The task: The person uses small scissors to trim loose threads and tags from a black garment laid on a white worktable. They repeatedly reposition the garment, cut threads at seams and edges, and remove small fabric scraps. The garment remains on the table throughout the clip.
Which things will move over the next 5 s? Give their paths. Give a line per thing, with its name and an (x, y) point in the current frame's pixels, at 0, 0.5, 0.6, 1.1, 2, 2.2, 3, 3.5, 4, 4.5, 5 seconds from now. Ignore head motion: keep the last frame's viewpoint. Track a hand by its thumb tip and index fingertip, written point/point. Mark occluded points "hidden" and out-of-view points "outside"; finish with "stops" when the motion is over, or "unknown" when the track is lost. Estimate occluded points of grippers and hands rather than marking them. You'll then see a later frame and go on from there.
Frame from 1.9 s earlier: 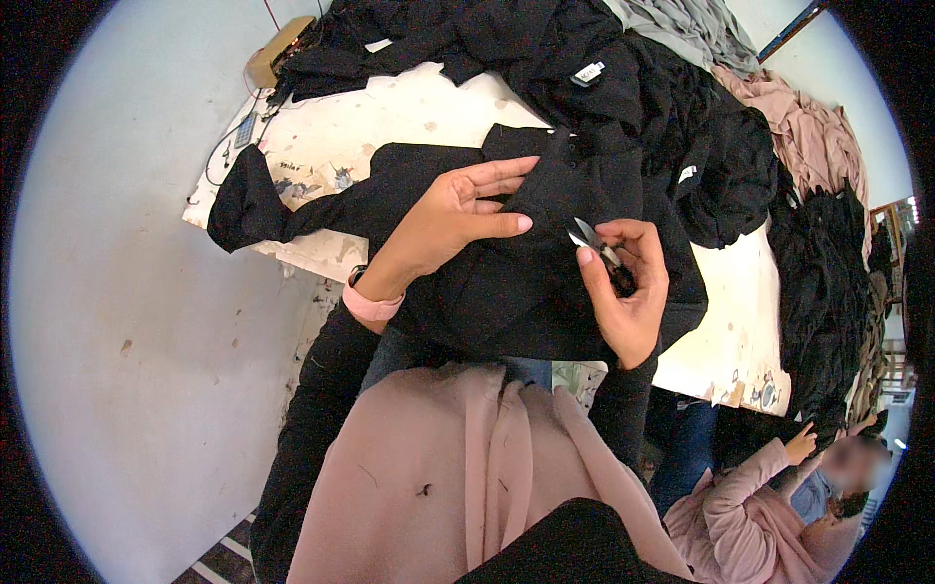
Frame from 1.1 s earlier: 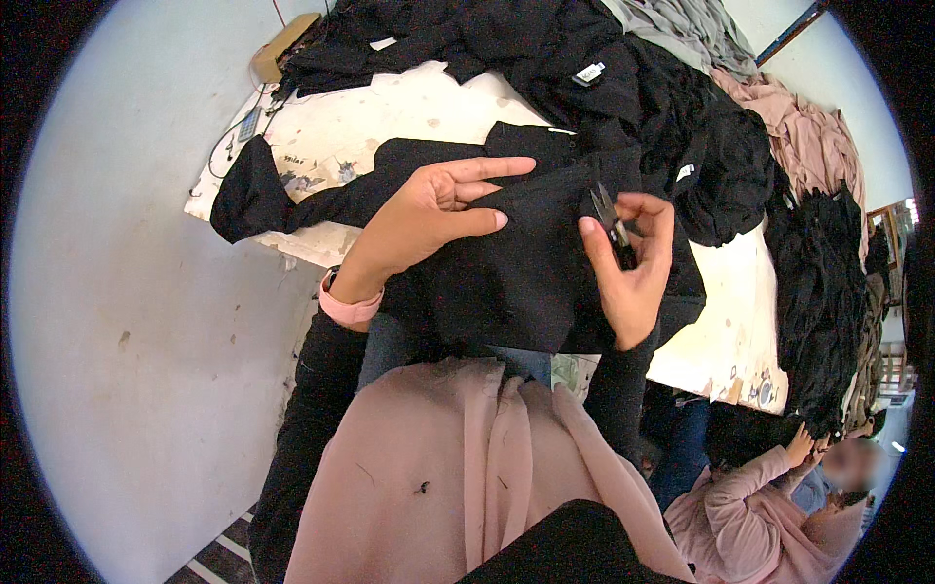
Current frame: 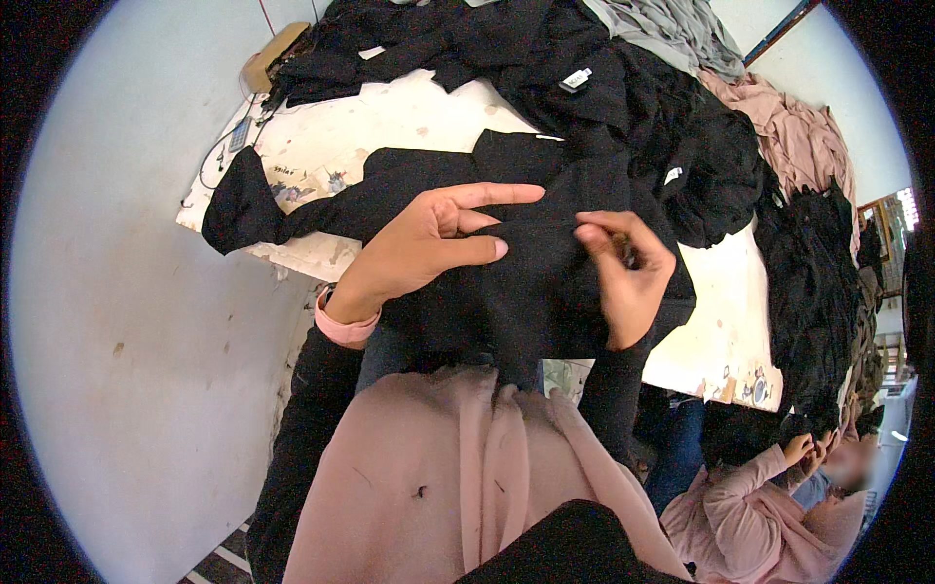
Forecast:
small thread snips: (625, 248) (629, 253) (616, 250) (606, 240) (584, 274) (582, 273) (582, 279) (636, 266) (621, 288) (589, 279) (546, 320)
left hand: (504, 255)/(531, 198) (480, 234)/(512, 187) (474, 204)/(485, 160) (510, 237)/(499, 229) (520, 248)/(510, 243) (524, 259)/(512, 252) (528, 262)/(515, 252) (519, 258)/(512, 249) (514, 254)/(504, 246) (509, 229)/(516, 211) (499, 268)/(506, 170)
right hand: (580, 227)/(586, 214) (588, 245)/(590, 222) (558, 252)/(571, 237) (566, 238)/(564, 239) (567, 272)/(575, 267) (561, 272)/(568, 270) (564, 277)/(581, 275) (598, 241)/(602, 242) (583, 271)/(584, 245) (552, 280)/(577, 242) (500, 330)/(519, 283)

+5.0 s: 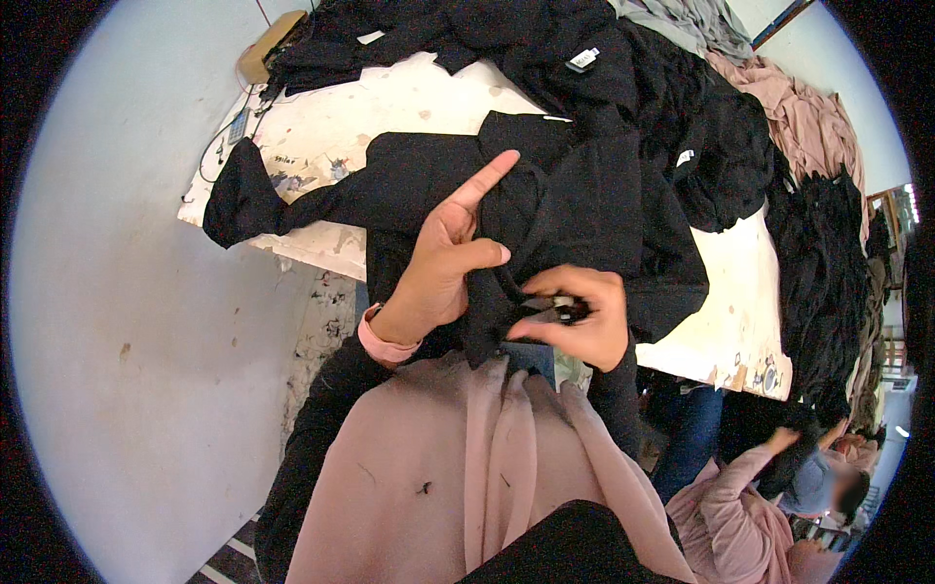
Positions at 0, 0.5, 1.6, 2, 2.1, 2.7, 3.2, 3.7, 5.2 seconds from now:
black buttoned shirt: (538, 231) (533, 231) (540, 226) (560, 231) (556, 229) (556, 227) (558, 229) (556, 233) (513, 240)
small thread snips: (557, 308) (606, 242) (604, 269) (665, 266) (630, 255) (669, 215) (627, 272) (620, 275) (627, 289)
left hand: (508, 255)/(513, 153) (506, 270)/(517, 161) (519, 272)/(520, 154) (526, 297)/(539, 173) (528, 303)/(546, 179) (526, 302)/(548, 184) (517, 306)/(556, 195) (513, 311)/(558, 200) (384, 256)/(380, 212)
right hand: (510, 318)/(529, 270) (573, 226)/(593, 200) (571, 267)/(598, 244) (613, 243)/(631, 217) (593, 251)/(600, 221) (634, 207)/(625, 207) (607, 275)/(628, 279) (601, 273)/(621, 285) (623, 294)/(615, 258)

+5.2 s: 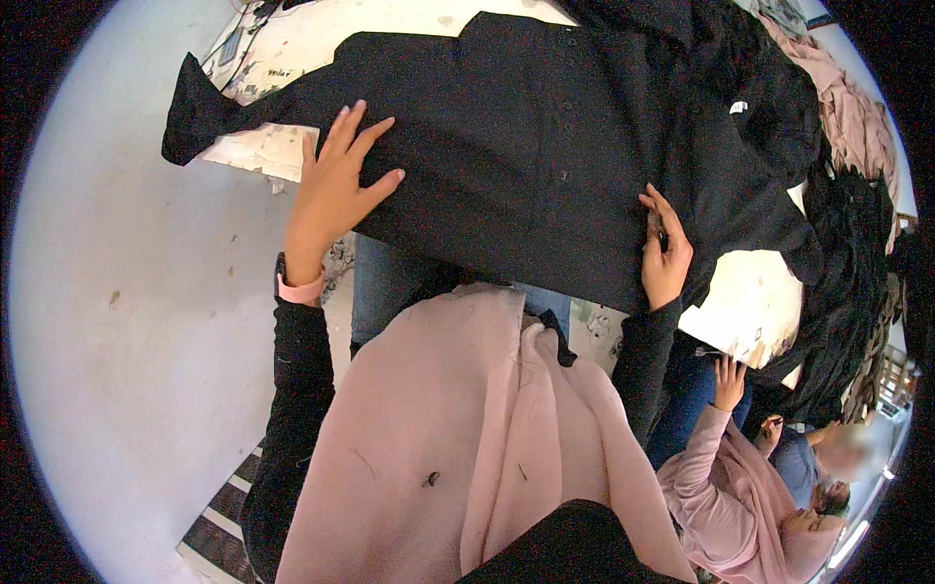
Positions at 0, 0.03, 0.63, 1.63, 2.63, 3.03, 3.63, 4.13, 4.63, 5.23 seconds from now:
small thread snips: (660, 231) (661, 232) (614, 222) (559, 234) (609, 204) (575, 221) (576, 192) (580, 210) (586, 158) (599, 97)
left hand: (389, 169)/(386, 119) (400, 166)/(401, 117) (512, 221)/(520, 209) (513, 221)/(516, 208) (519, 229)/(506, 212) (521, 218)/(511, 208) (521, 216)/(513, 208) (509, 238)/(531, 208) (509, 245)/(536, 220) (510, 249)/(534, 224)
right hand: (655, 235)/(651, 194) (655, 234)/(650, 194) (593, 227)/(621, 208) (538, 228)/(568, 225) (601, 206)/(604, 194) (565, 221)/(579, 213) (566, 195)/(581, 191) (565, 203)/(579, 193) (576, 152)/(591, 149) (589, 98)/(607, 98)

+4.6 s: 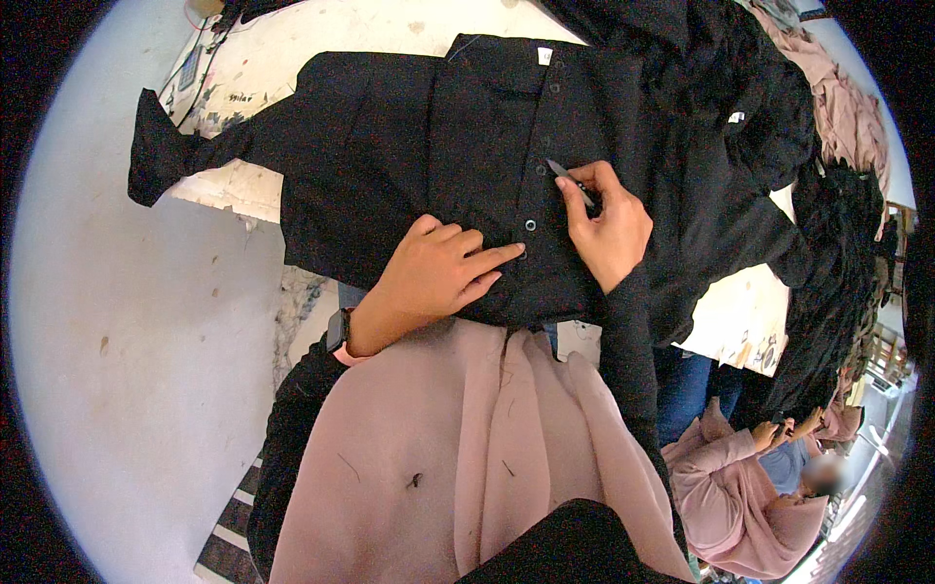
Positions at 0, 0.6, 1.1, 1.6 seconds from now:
small thread snips: (573, 182) (588, 115) (582, 105) (584, 86)
right hand: (563, 178)/(578, 173) (577, 117)/(596, 116) (570, 103)/(588, 101) (578, 88)/(593, 84)

